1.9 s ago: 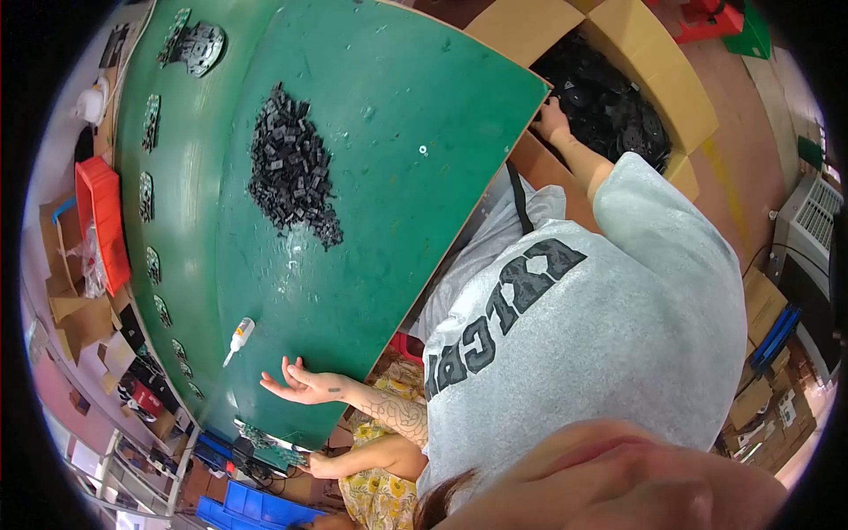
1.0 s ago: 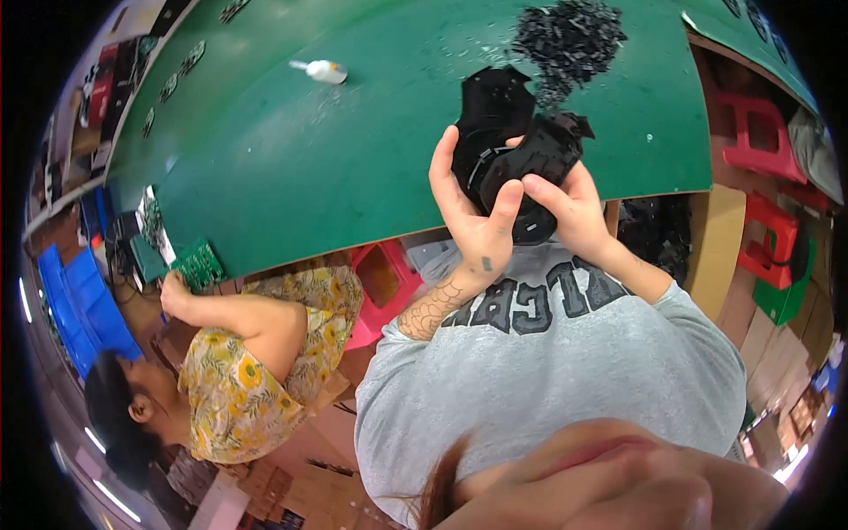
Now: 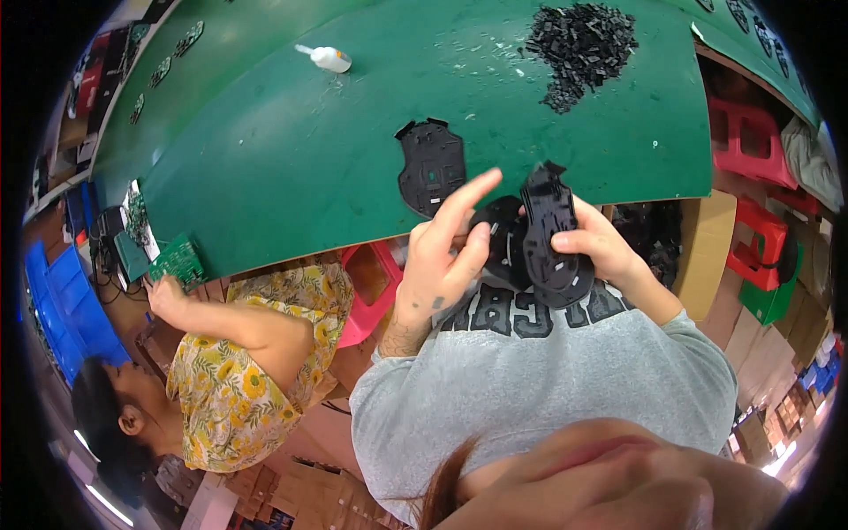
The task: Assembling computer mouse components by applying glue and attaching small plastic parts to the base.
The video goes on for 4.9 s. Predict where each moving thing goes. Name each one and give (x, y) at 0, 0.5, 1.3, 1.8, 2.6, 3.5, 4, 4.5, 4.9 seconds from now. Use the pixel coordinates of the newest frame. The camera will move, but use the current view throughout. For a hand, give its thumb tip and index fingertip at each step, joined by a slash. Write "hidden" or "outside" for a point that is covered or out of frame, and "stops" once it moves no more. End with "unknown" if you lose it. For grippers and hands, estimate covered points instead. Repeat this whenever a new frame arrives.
black plastic mouse base: (553, 235) (504, 172) (495, 177) (469, 172) stops
black plastic mouse base: (505, 241) (603, 173) (577, 165) (532, 161) stops
black plastic mouse base: hidden (634, 148) (628, 141) (624, 141) stops
left hand: (480, 231)/(485, 176) (496, 242)/(488, 201) (552, 241)/(579, 225) (526, 228)/(553, 212) (608, 237)/(639, 206) (603, 235)/(629, 201) (608, 232)/(628, 199) (537, 258)/(562, 238) (539, 243)/(560, 218)
right hand: (551, 239)/(525, 200) (608, 173)/(613, 144) (639, 135)/(653, 110) (572, 104)/(579, 98) (658, 156)/(655, 145) (637, 175)/(643, 166) (627, 131)/(632, 119) (561, 113)/(562, 105) (578, 196)/(578, 184)

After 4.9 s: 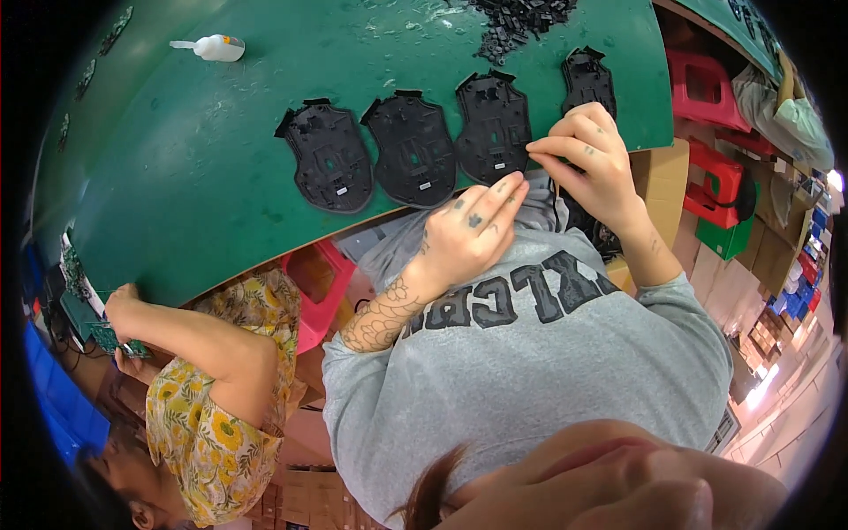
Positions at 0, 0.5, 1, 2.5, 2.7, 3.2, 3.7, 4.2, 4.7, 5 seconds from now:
left hand: (500, 215)/(522, 186) (501, 220)/(523, 187) (503, 220)/(523, 187) (454, 227)/(467, 199) (455, 228)/(466, 198) (455, 226)/(469, 201) (451, 224)/(465, 197) (400, 229)/(404, 207) (403, 223)/(407, 197) (412, 221)/(409, 194)
right hand: (540, 160)/(541, 147) (533, 158)/(537, 150) (535, 72)/(535, 60) (476, 170)/(469, 158) (480, 172)/(471, 161) (476, 178)/(476, 169) (516, 50)/(512, 36) (503, 92)/(492, 84) (411, 173)/(403, 163) (410, 172)/(406, 162)

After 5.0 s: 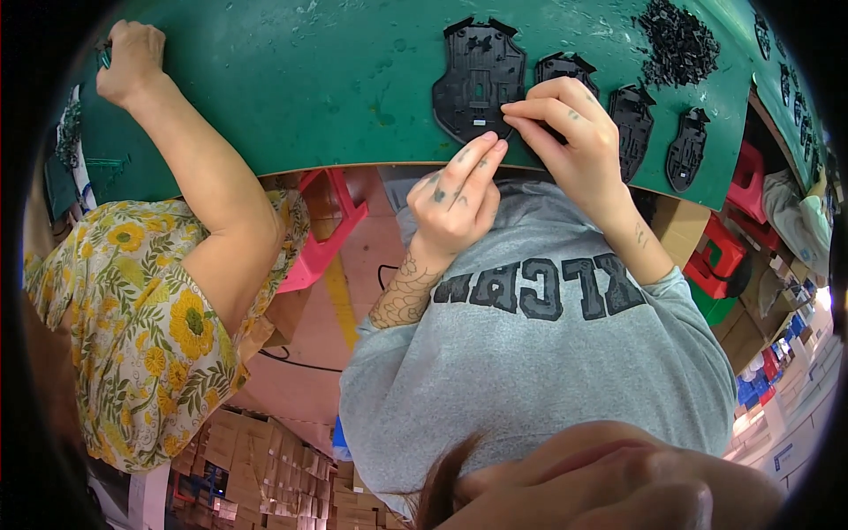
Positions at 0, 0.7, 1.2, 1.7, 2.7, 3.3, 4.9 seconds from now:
small white glue bottle: outside outside outside (694, 185) (734, 202) (708, 194) (694, 210)
left hand: (481, 172)/(499, 142) (452, 52)/outside (550, 7)/outside (655, 175)/(685, 140) (602, 205)/(635, 181) (598, 203)/(633, 192) (600, 217)/(619, 208)
right hand: (513, 121)/(517, 109) (576, 91)/(585, 87) (637, 111)/(608, 82) (672, 144)/(648, 136) (731, 190)/(717, 183) (705, 177)/(701, 181) (691, 192)/(691, 200)

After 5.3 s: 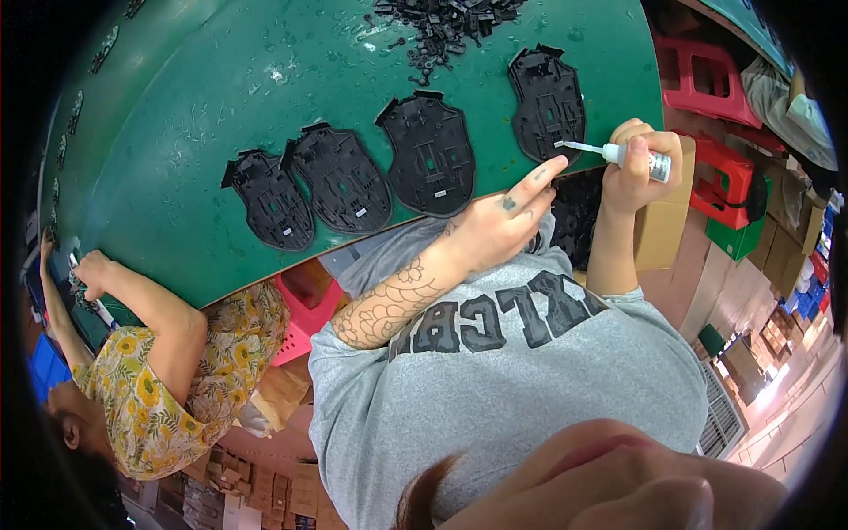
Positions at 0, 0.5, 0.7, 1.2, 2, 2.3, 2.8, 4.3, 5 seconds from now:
black plastic mouse base: (270, 200) (270, 200) (270, 200) (270, 200) (270, 200) (270, 200) (270, 200) (259, 178) (217, 178)
small white glue bottle: (636, 160) (558, 196) (548, 175) (542, 139) (406, 132) (367, 116) (267, 158) (232, 17) (222, 21)
left hand: (527, 211)/(552, 193) (494, 231)/(508, 218) (459, 189)/(499, 195) (439, 168)/(488, 182) (372, 170)/(454, 204) (374, 188)/(450, 221) (287, 205)/(376, 238) (250, 151)/(219, 134) (192, 169)/(185, 147)
right hand: (633, 134)/(638, 146) (548, 174)/(561, 165) (526, 156)/(547, 151) (520, 119)/(545, 117) (381, 126)/(408, 108) (353, 110)/(383, 91) (267, 155)/(290, 132) (245, 39)/(229, 16) outside

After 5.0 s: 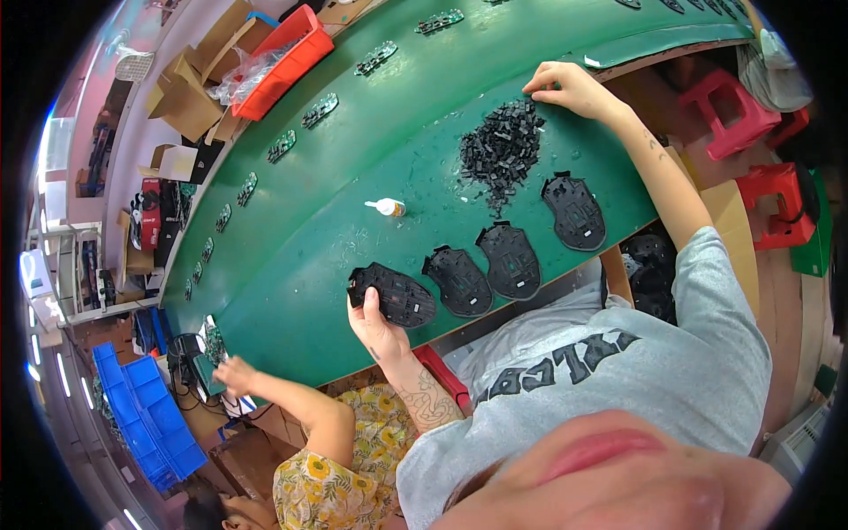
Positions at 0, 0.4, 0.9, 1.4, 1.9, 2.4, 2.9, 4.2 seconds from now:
black plastic mouse base: (394, 295) (410, 297) (438, 261) (481, 247) (507, 198) (590, 12) (609, 1) hidden
left hand: (370, 289)/(363, 276) (386, 288)/(379, 273) (410, 251)/(396, 239) (454, 229)/(429, 214) (489, 218)/(451, 182) (400, 293)/(382, 278) (402, 289)/(392, 275) (453, 272)/(427, 250)
right hand: (536, 96)/(528, 91) (554, 102)/(552, 97) (544, 103)/(546, 98) (493, 216)/(491, 205) (518, 179)/(503, 170) (599, 7)/(590, 7) outside (555, 129)/(551, 122)

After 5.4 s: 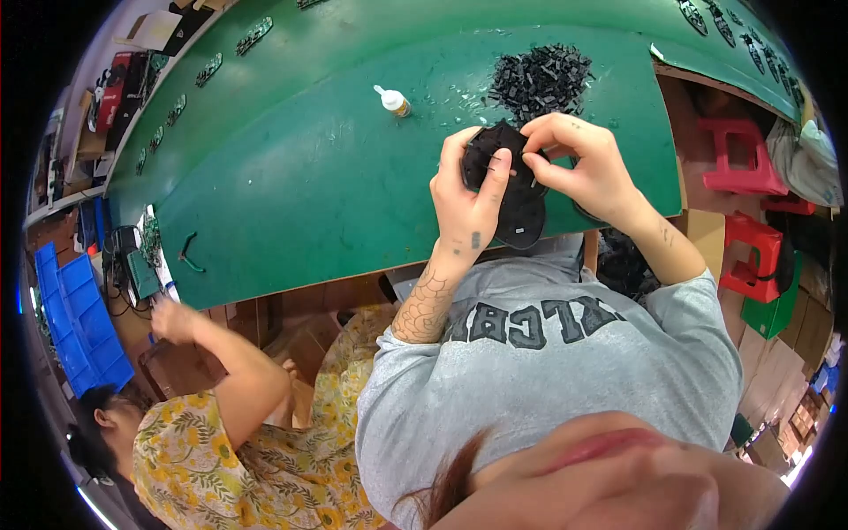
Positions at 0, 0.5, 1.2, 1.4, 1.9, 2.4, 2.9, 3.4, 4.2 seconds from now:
black plastic mouse base: (507, 185) (546, 139) (665, 14) hidden hidden hidden hidden hidden hidden
black plastic mouse base: (518, 210) (518, 210) (511, 202) (495, 194) (489, 182) (534, 161) (617, 4) hidden hidden
black plastic mouse base: (593, 185) (593, 185) (593, 185) (593, 185) (593, 185) (593, 185) (601, 182) (577, 198) (512, 175)
left hand: (505, 149)/(486, 132) (530, 155)/(504, 119) (488, 187)/(479, 160) (479, 184)/(461, 158) (466, 168)/(451, 137) (514, 159)/(488, 119) (586, 209)/(598, 170) (553, 193)/(545, 161) (499, 160)/(478, 137)
right hand: (531, 161)/(537, 150) (569, 115)/(554, 88) outside (610, 69)/(612, 66) (574, 126)/(578, 120) (549, 160)/(556, 145) outside outside (574, 140)/(575, 133)

